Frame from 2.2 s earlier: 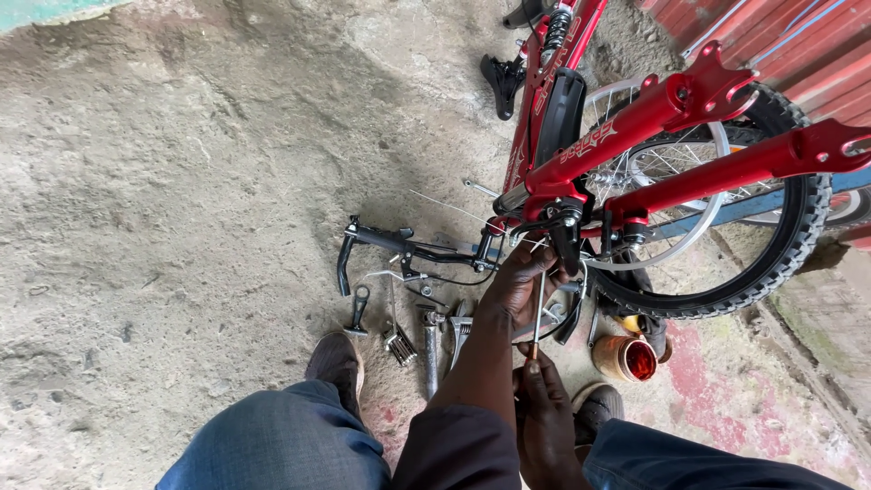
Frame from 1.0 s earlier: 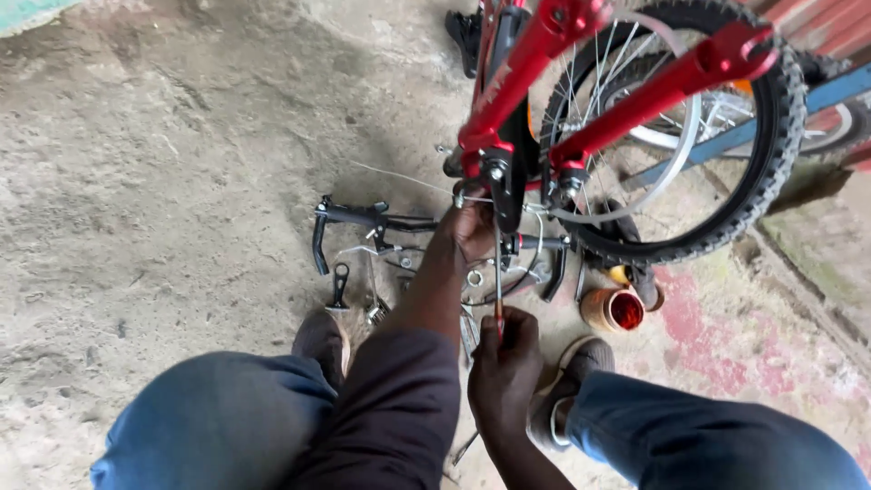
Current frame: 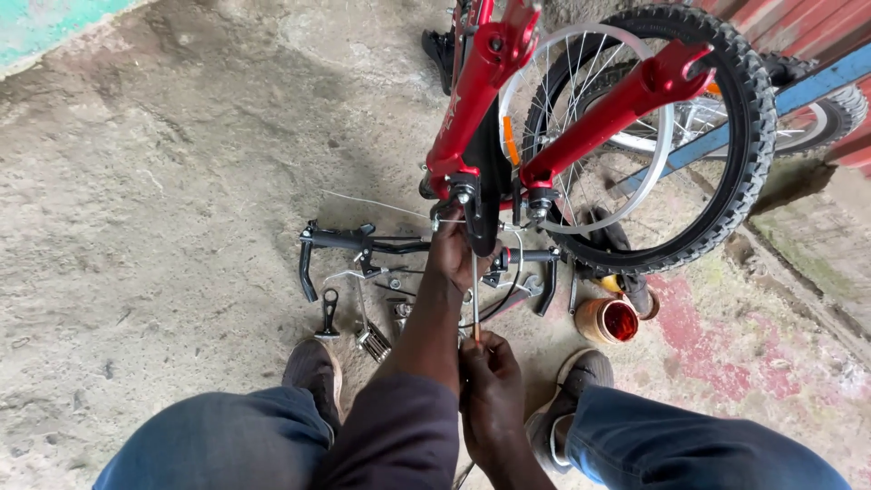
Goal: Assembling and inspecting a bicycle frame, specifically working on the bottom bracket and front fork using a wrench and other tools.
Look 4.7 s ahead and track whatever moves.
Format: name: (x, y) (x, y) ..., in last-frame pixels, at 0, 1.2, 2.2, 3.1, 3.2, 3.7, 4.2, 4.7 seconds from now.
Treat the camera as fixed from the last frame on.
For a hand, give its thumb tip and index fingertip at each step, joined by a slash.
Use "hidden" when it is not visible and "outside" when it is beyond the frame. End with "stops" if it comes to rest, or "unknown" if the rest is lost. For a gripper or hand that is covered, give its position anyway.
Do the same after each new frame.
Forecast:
left hand: (459, 210)/(476, 206) (468, 175)/(475, 164) (443, 223)/(444, 208) (470, 221)/(463, 198) (469, 221)/(462, 202) (465, 222)/(460, 213) (461, 224)/(452, 218) (465, 224)/(454, 218)
right hand: (477, 339)/(468, 348) (475, 355)/(476, 337) (483, 341)/(455, 333) (469, 348)/(467, 344) (470, 343)/(463, 343) (477, 335)/(452, 328) stops

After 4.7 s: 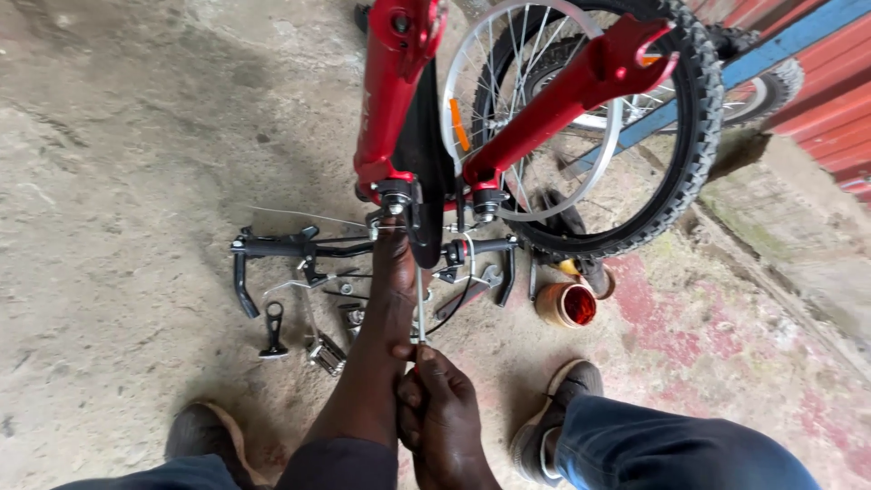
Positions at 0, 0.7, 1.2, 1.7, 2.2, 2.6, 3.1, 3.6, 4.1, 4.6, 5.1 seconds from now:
left hand: (408, 228)/(396, 220) (419, 228)/(407, 192) (413, 225)/(408, 195) (423, 223)/(410, 192) (416, 228)/(410, 196) (416, 223)/(410, 196) (418, 220)/(415, 199) (415, 226)/(411, 206) stops
right hand: (428, 352)/(398, 351) (427, 364)/(422, 356) (428, 353)/(407, 356) (427, 351)/(403, 356) (438, 355)/(420, 357) (436, 365)/(434, 362) (435, 355)/(425, 363) (427, 365)/(431, 364) (430, 361)/(428, 366) (440, 356)/(425, 361) (428, 363)/(434, 352)

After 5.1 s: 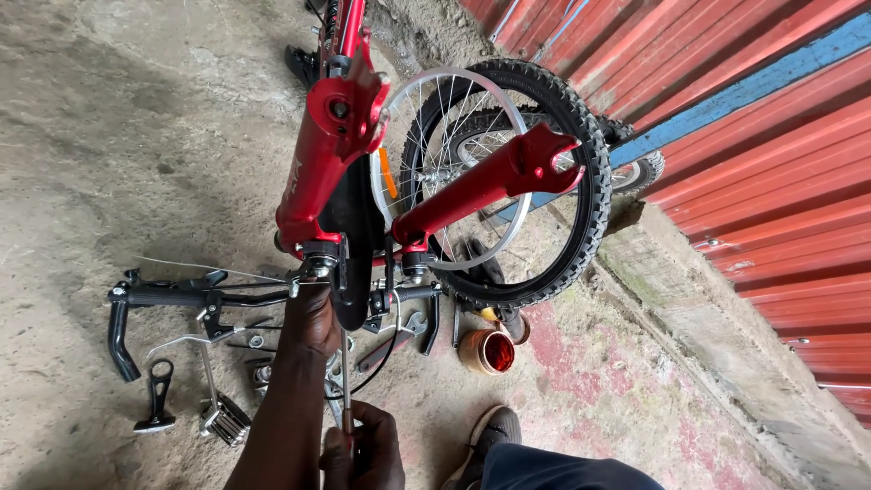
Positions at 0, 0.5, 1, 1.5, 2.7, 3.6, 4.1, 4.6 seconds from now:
red-handled screwdriver: (346, 393) (351, 394) (346, 396) (344, 397) (351, 397) (350, 397) (365, 395) (354, 396)
left hand: (331, 275)/(331, 256) (335, 275)/(338, 257) (330, 273)/(336, 254) (328, 272)/(332, 250) (344, 276)/(338, 248) (349, 278)/(336, 245) (344, 280)/(326, 245) (333, 287)/(325, 260)
right hand: (339, 431)/(347, 417) (345, 429)/(342, 416) (357, 422)/(325, 415) (345, 443)/(344, 438) (352, 427)/(343, 427) (356, 425)/(331, 427) (365, 427)/(362, 412) (351, 434)/(347, 411)

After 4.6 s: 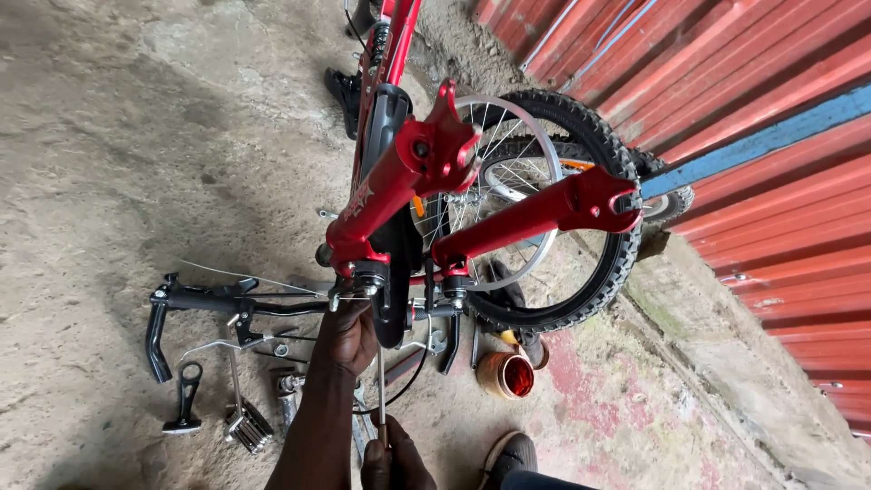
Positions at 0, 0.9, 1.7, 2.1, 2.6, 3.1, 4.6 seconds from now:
left hand: (367, 299)/(360, 273) (365, 303)/(361, 273) (360, 300)/(361, 272) (361, 298)/(365, 270) (363, 297)/(365, 271) (365, 298)/(361, 270) (373, 293)/(371, 259)
right hand: (378, 446)/(373, 422) (380, 442)/(357, 422) (364, 453)/(382, 422) (370, 450)/(372, 417) (374, 448)/(366, 419) (363, 461)/(372, 446) (382, 448)/(369, 428)

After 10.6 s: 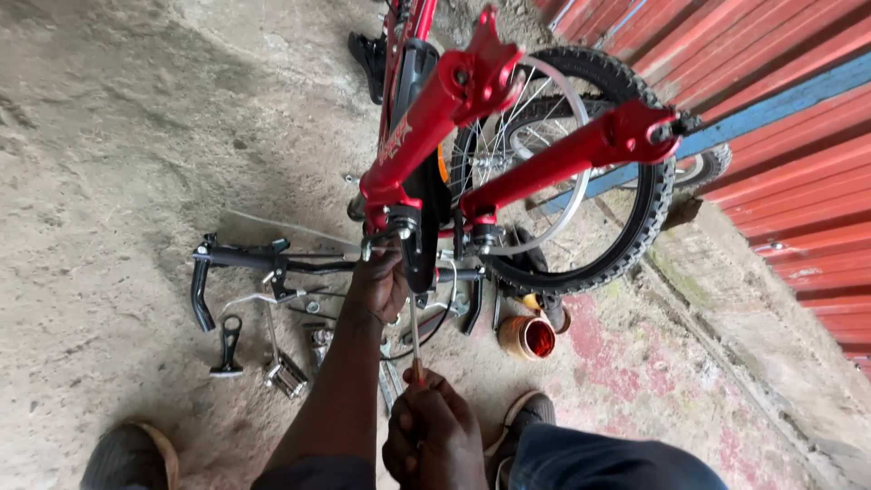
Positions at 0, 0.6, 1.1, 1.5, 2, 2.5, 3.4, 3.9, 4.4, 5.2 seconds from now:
left hand: (399, 255)/(395, 236) (394, 256)/(380, 245) (400, 256)/(389, 230) (402, 256)/(393, 226) (402, 253)/(394, 218) (402, 253)/(393, 217) (405, 255)/(400, 231) (406, 255)/(397, 218) stops
right hand: (418, 389)/(410, 376) (410, 384)/(416, 366) (413, 377)/(389, 366) (422, 376)/(396, 370) (408, 386)/(422, 360) (417, 392)/(424, 363) (425, 378)/(399, 367) (415, 399)/(424, 387) (420, 389)/(402, 372) (411, 395)/(414, 378)

